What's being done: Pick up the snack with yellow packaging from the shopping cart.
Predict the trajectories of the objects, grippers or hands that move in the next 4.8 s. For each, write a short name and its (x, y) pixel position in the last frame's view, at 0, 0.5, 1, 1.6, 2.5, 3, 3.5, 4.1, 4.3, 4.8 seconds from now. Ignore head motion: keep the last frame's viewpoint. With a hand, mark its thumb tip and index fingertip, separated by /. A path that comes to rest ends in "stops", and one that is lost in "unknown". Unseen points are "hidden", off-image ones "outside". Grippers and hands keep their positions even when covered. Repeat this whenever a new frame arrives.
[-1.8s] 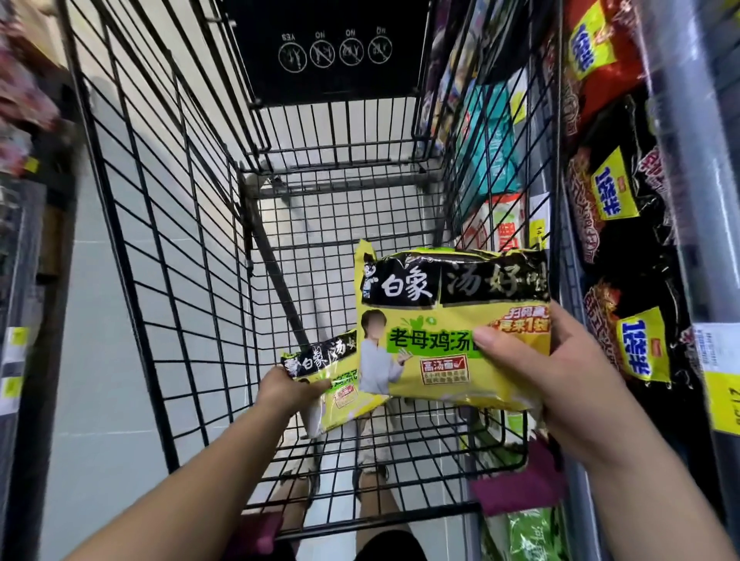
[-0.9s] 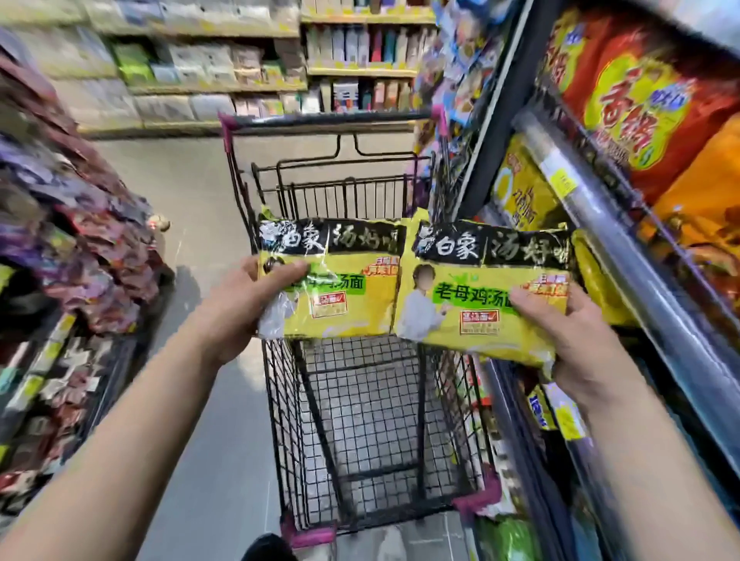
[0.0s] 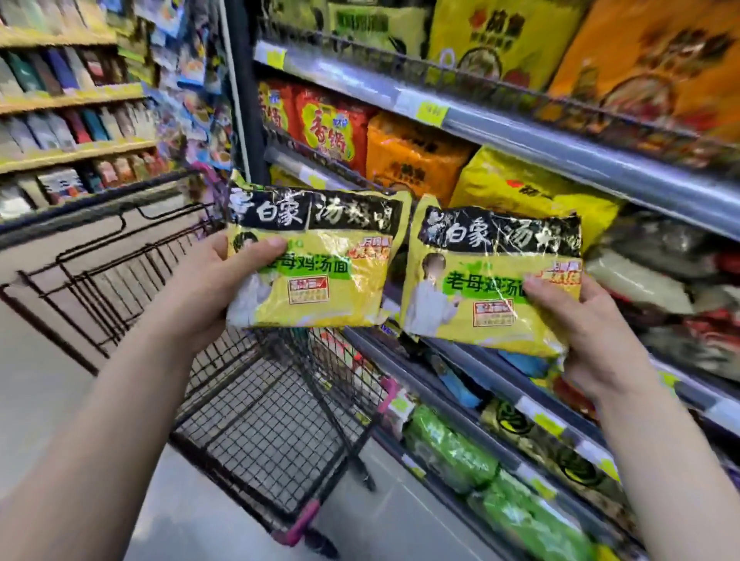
yellow chicken noodle packet: (495, 278) outside hidden hidden hidden hidden hidden hidden hidden hidden
yellow chicken noodle packet: (314, 257) (733, 417) hidden hidden hidden hidden hidden hidden hidden hidden
left hand: (288, 251)/(289, 248) outside/(662, 367) unknown
right hand: (518, 290)/(517, 270) outside unknown

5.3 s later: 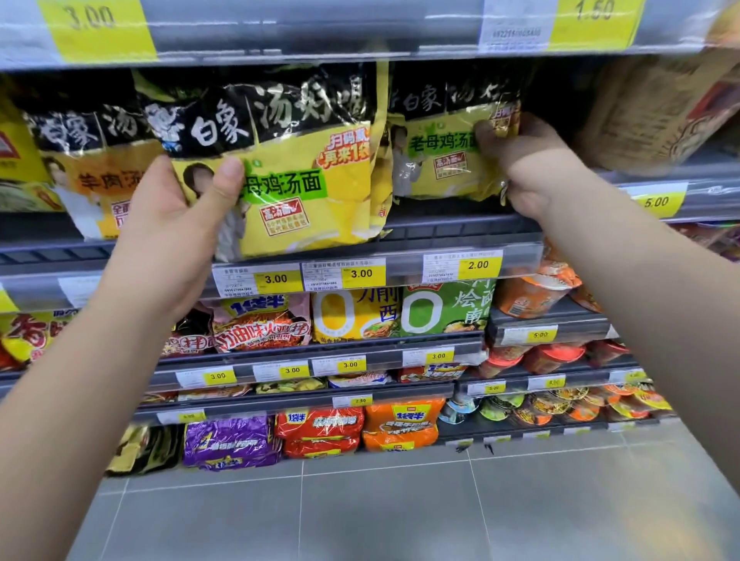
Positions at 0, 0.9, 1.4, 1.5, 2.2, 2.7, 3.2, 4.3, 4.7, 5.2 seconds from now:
yellow chicken noodle packet: (272, 164) (389, 175) (512, 146) (514, 139) (472, 150) (474, 144) (474, 144) (474, 144) (474, 144) (470, 152)
left hand: (237, 157)/(225, 165) (349, 171)/(332, 167) (473, 141)/(434, 136) (454, 154)/(418, 132) (442, 178)/(399, 129) (388, 198)/(364, 134) (246, 191)/(230, 194) (224, 186)/(222, 180) (329, 184)/(321, 183) (417, 191)/(409, 177)
right hand: (473, 128)/(480, 120) (511, 133)/(530, 116) (564, 143)/(565, 137) (563, 138)/(566, 135) (506, 151)/(527, 131) (491, 164)/(527, 118) (389, 180)/(382, 171) (394, 176)/(399, 181) (512, 157)/(508, 152) (537, 175)/(531, 150)

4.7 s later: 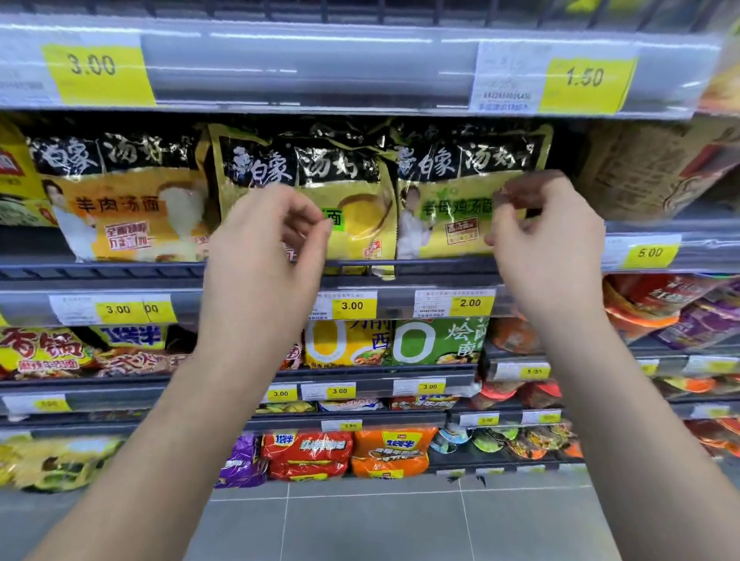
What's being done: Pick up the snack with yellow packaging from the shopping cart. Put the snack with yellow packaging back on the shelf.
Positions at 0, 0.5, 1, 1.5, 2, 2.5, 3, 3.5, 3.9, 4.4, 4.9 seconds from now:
yellow chicken noodle packet: (467, 194) (465, 193) (462, 187) (450, 197) (450, 197) (450, 197) (450, 197) hidden hidden hidden hidden
orange lamb noodle packet: (121, 197) (121, 197) (121, 197) (121, 197) (121, 197) (158, 198) (167, 202) (182, 205) (215, 199) (242, 204) (242, 204)
left hand: (321, 221)/(313, 220) (410, 229)/(404, 214) (453, 251)/(437, 227) (419, 257)/(408, 219) outside (64, 198)/(79, 194) (59, 203)/(51, 206) (50, 205)/(41, 205) (60, 205)/(63, 199) outside outside
right hand: (505, 202)/(502, 195) (531, 218)/(527, 192) (520, 208)/(542, 172) (470, 207)/(491, 195) (178, 216)/(172, 201) (217, 242)/(221, 232) (217, 216)/(200, 221) (197, 224)/(178, 232) (234, 216)/(241, 223) outside outside

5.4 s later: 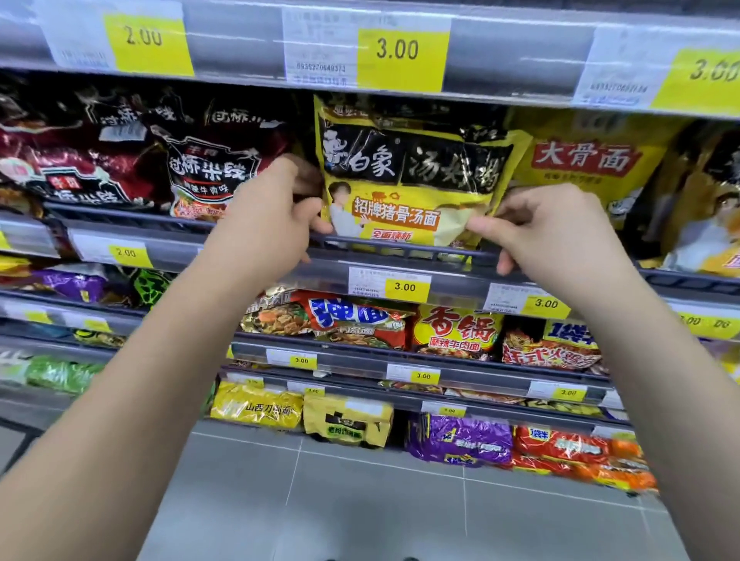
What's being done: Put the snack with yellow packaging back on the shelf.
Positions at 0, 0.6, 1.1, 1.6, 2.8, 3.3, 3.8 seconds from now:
left hand: (316, 194)/(316, 184) (296, 185)/(294, 177) (324, 160)/(301, 179) unknown
right hand: (468, 213)/(485, 239) (494, 177)/(496, 199) (511, 193)/(510, 196) unknown

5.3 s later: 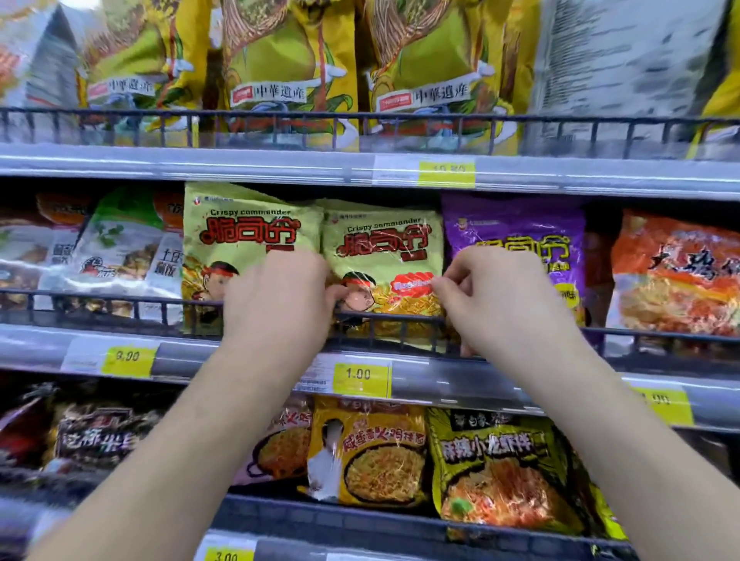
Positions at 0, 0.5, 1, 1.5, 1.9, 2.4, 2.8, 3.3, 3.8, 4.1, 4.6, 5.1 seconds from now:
purple Crispy Commander packet: (520, 237) (520, 237) (519, 265) (531, 268) (520, 270) (515, 258) stops
orange-red Dayuzhu noodle packet: (676, 283) (676, 283) (676, 283) (676, 283) (676, 283) (641, 282) (592, 279) (583, 289) (594, 290) (521, 285) stops
left hand: (348, 275)/(319, 278) (420, 274)/(407, 280) (480, 278)/(478, 248) (483, 285)/(492, 251) (472, 286)/(476, 253) (651, 296)/(626, 276) (630, 301)/(619, 290) (634, 314)/(612, 299) (611, 305)/(609, 306) outside outside outside/(725, 237)
right hand: (431, 272)/(445, 293) (505, 263)/(519, 278) (569, 285)/(580, 263) (579, 259)/(597, 250) (578, 260)/(594, 254) outside outside outside outside outside outside outside

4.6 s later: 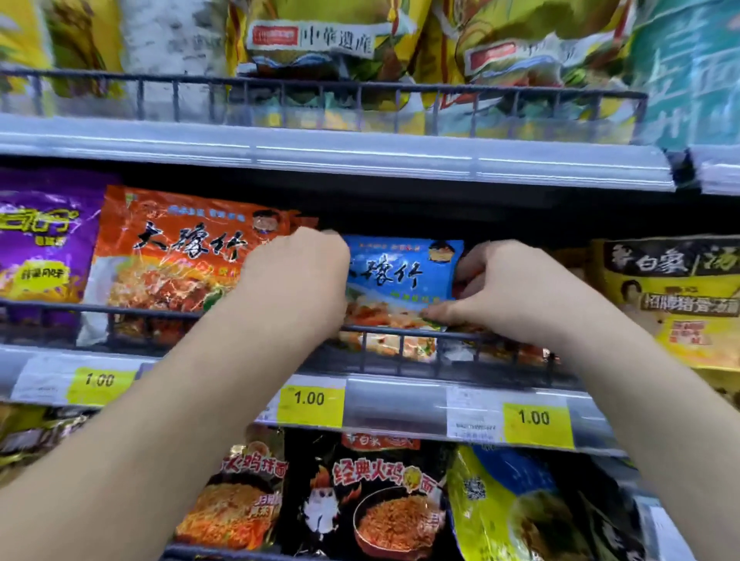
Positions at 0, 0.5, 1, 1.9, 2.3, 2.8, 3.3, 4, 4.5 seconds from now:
blue Dayuzhu noodle packet: (395, 289) (388, 276) (382, 281) (391, 285) (380, 272) stops
red Dayuzhu noodle packet: (509, 345) (509, 345) (509, 345) (509, 345) (509, 345) (532, 312) (521, 315) (516, 295) (517, 304)
left hand: (338, 287)/(324, 270) (324, 294)/(293, 212) (335, 311)/(298, 270) (340, 307)/(309, 277) (392, 297)/(360, 277) (516, 307)/(480, 293) (489, 300)/(494, 283) (487, 268)/(500, 258) (486, 285)/(497, 279)
right hand: (418, 313)/(457, 296) (419, 305)/(448, 272) (437, 297)/(460, 272) (451, 287)/(480, 261) (576, 287)/(601, 269) (567, 317)/(578, 297) (546, 306)/(539, 276) (556, 280)/(551, 267) (543, 326)/(553, 289)

